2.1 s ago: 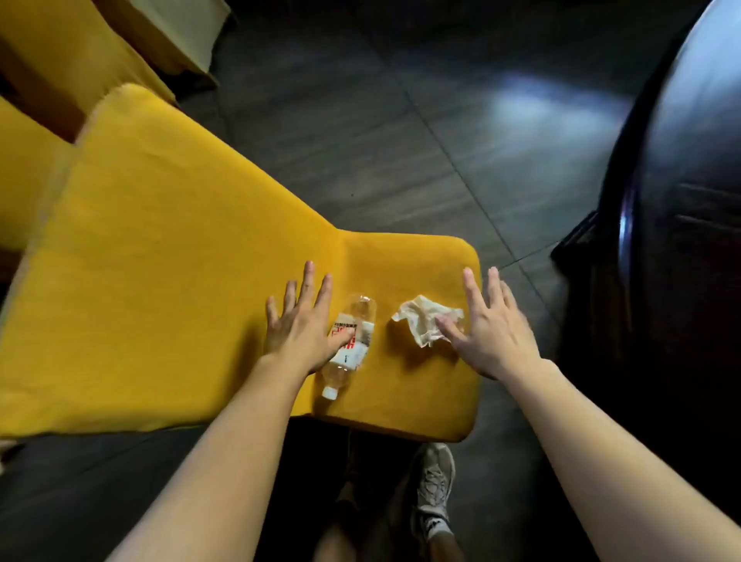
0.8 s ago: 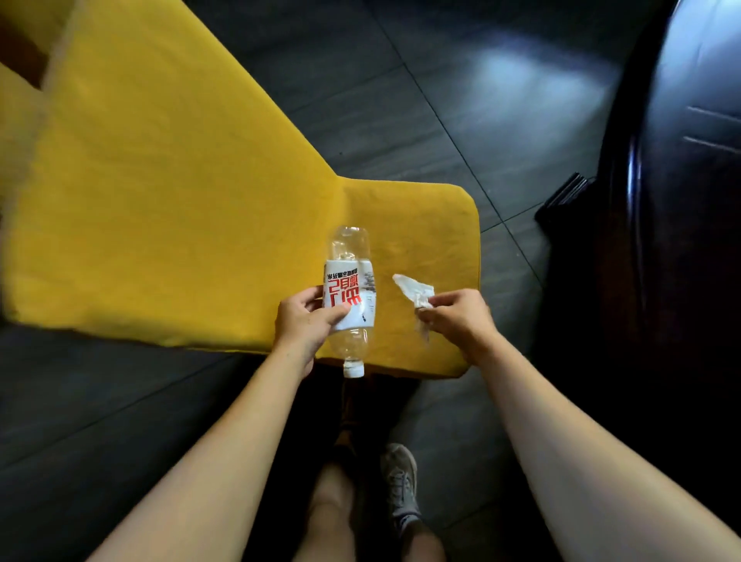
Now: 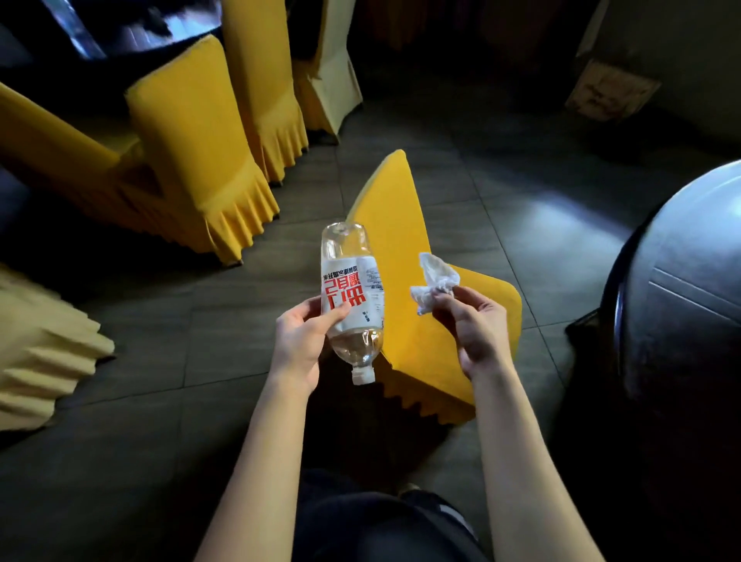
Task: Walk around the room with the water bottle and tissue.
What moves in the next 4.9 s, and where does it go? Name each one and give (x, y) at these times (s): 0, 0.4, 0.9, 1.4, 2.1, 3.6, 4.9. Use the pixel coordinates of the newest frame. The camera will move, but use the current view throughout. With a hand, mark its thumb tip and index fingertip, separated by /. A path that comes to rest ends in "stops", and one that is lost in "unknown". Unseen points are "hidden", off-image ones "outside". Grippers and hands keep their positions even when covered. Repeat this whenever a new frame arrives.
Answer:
clear plastic water bottle: (353, 298) (251, 219) (261, 152) (316, 81) (378, 26) outside outside
crumpled white tissue wad: (434, 284) (317, 229) (317, 151) (357, 80) (406, 26) outside outside
left hand: (347, 308)/(341, 300) (236, 225)/(238, 218) (250, 155)/(252, 147) (305, 79)/(308, 76) (368, 20)/(375, 19) outside outside
right hand: (429, 300)/(433, 288) (321, 241)/(324, 231) (319, 164)/(321, 148) (358, 89)/(358, 76) (402, 37)/(407, 24) outside outside

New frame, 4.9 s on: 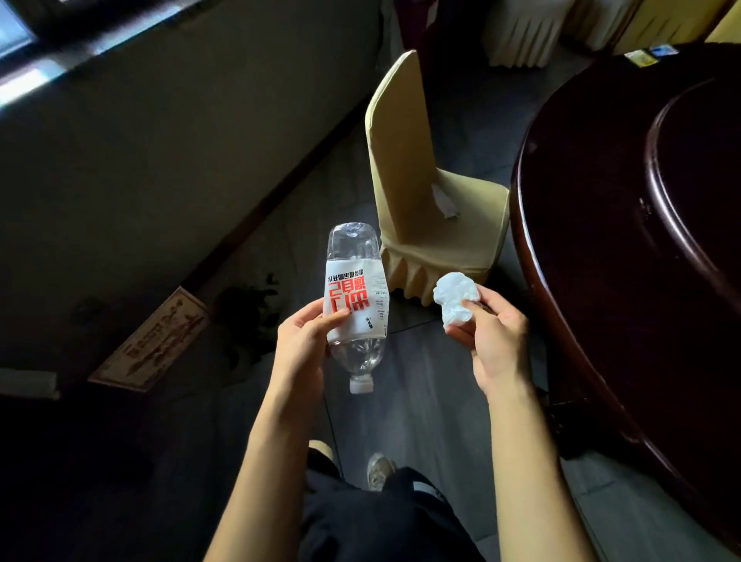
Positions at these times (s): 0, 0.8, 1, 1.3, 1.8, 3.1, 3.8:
clear plastic water bottle: (357, 302) (368, 115) (384, 118) (414, 113) (435, 142) (441, 146) (409, 58)
crumpled white tissue wad: (455, 299) (462, 149) (469, 148) (479, 145) (470, 168) (480, 165) (440, 66)
long white tissue: (445, 202) (445, 202) (445, 202) (445, 202) (445, 202) (471, 163) (441, 65)
left hand: (349, 316)/(353, 300) (362, 121)/(369, 116) (378, 122)/(384, 118) (410, 114)/(412, 113) (432, 143)/(432, 144) (439, 146)/(437, 144) (404, 61)/(404, 61)
right hand: (464, 305)/(459, 282) (465, 151)/(467, 144) (471, 150)/(475, 142) (481, 147)/(484, 142) (472, 172)/(471, 166) (480, 169)/(477, 165) (439, 67)/(437, 67)

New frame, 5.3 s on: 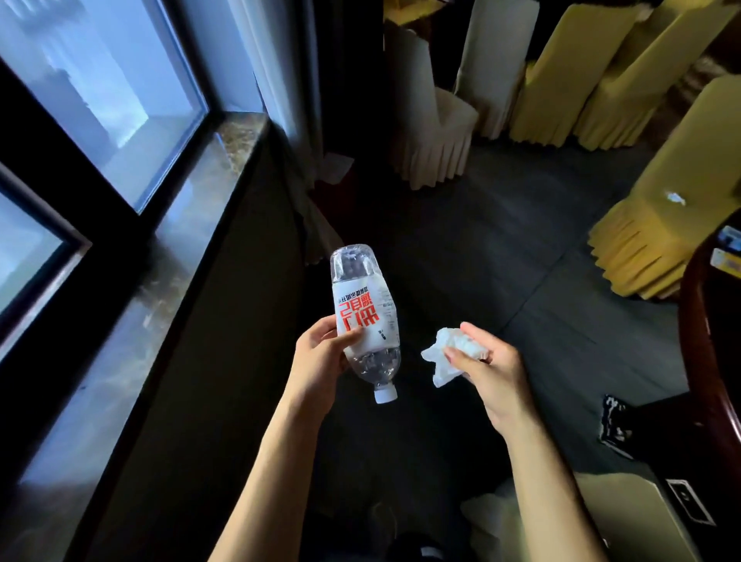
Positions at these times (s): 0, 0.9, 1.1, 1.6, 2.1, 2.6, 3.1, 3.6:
clear plastic water bottle: (366, 319) (405, 164) (444, 150) (544, 114) (583, 84) (611, 63) (677, 55) (714, 69)
crumpled white tissue wad: (453, 353) (467, 194) (501, 186) (606, 141) (632, 119) (656, 86) (723, 71) outside
left hand: (362, 333)/(363, 320) (398, 170)/(402, 168) (437, 156)/(441, 154) (540, 117)/(539, 118) (577, 89)/(580, 86) (605, 65)/(606, 65) (669, 55)/(673, 55) (709, 69)/(712, 68)
right hand: (451, 351)/(452, 353) (471, 189)/(484, 176) (505, 183)/(512, 175) (608, 142)/(611, 128) (638, 114)/(642, 112) (661, 85)/(668, 79) (729, 69)/(732, 63) outside

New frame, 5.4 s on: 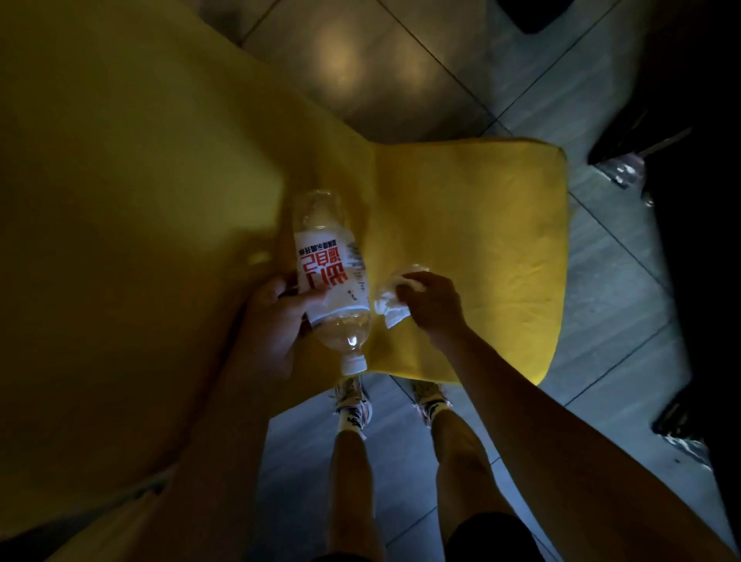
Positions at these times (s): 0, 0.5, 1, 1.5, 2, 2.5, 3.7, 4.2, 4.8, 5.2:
clear plastic water bottle: (331, 278) (301, 321) outside outside outside outside hidden hidden hidden hidden
crumpled white tissue wad: (397, 298) (458, 317) (284, 366) outside outside outside hidden hidden hidden hidden
small white scrap: (389, 308) (445, 344) hidden hidden hidden hidden hidden hidden hidden hidden
left hand: (330, 290)/(327, 277) (292, 340)/(285, 312) outside outside outside outside unknown
right hand: (397, 290)/(390, 283) (471, 300)/(459, 306) (268, 335)/(255, 303) outside outside outside unknown

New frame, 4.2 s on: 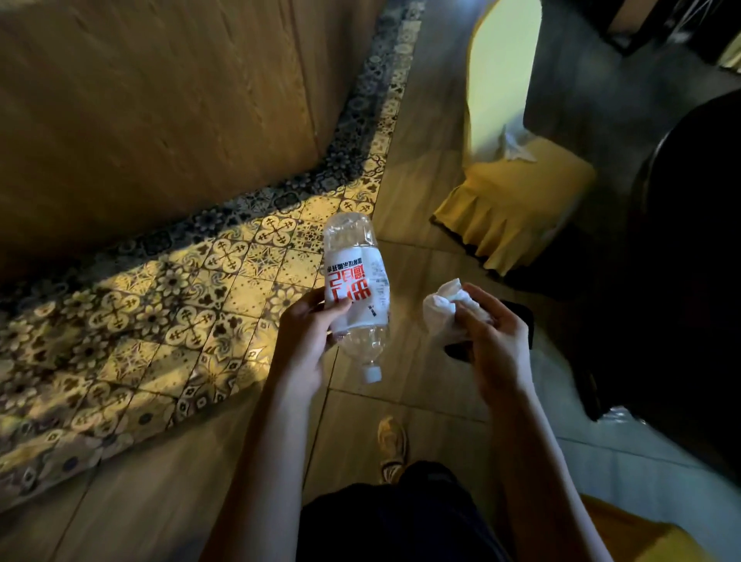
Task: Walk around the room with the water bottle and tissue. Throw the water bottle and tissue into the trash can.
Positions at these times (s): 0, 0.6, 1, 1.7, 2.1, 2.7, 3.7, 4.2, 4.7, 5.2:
clear plastic water bottle: (357, 292) (425, 142) (454, 74) (507, 70) (511, 100) (501, 126) (562, 86) (578, 138) (558, 225) (520, 286)
crumpled white tissue wad: (449, 308) (488, 175) (503, 111) (551, 105) (528, 129) (507, 156) (585, 101) (593, 167) (564, 270) (510, 314)
pointed white tissue: (515, 144) (515, 144) (515, 144) (515, 144) (515, 144) (514, 146) (601, 95) (612, 164) (585, 272) (525, 320)
left hand: (354, 303)/(350, 291) (419, 148)/(416, 142) (447, 77)/(448, 72) (504, 73)/(503, 71) (509, 102)/(509, 99) (500, 124)/(497, 126) (556, 83)/(559, 88) (572, 133)/(576, 136) (555, 217)/(559, 220) (519, 285)/(523, 285)
right hand: (455, 305)/(464, 286) (497, 160)/(502, 154) (507, 93)/(518, 94) (557, 93)/(562, 97) (531, 119)/(539, 122) (509, 152)/(509, 150) (583, 96)/(608, 105) (593, 174)/(609, 166) (565, 272)/(575, 280) (516, 316)/(519, 327)

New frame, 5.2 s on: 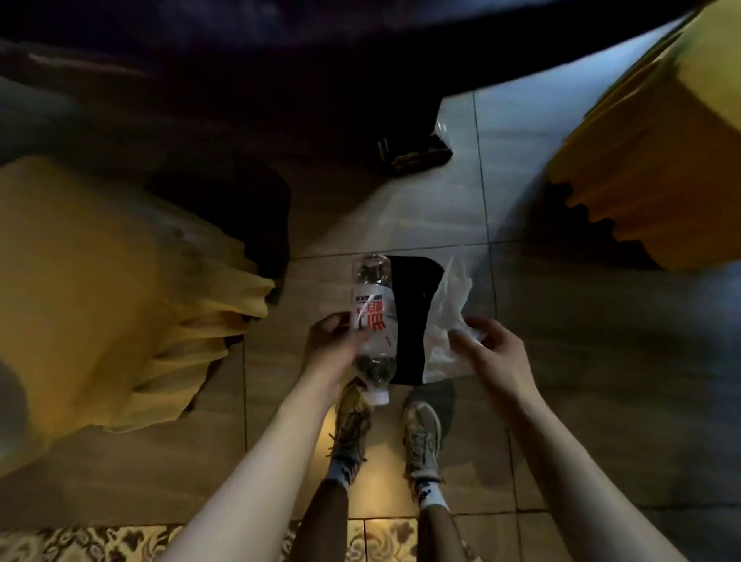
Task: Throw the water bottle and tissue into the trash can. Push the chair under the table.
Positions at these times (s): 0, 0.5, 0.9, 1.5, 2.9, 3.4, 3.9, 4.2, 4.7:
clear plastic water bottle: (374, 326) (379, 317) (392, 317) hidden hidden hidden hidden hidden hidden
crumpled white tissue wad: (447, 343) (406, 331) (407, 302) (407, 302) hidden hidden hidden hidden hidden
pointed white tissue: (449, 311) (418, 292) hidden hidden hidden hidden hidden hidden hidden
left hand: (374, 329)/(369, 319) (379, 318)/(374, 309) (389, 316)/(383, 303) (393, 317)/(361, 276) unknown
right hand: (452, 334)/(460, 318) (417, 318)/(432, 303) (425, 331)/(436, 315) (452, 301)/(496, 254) unknown

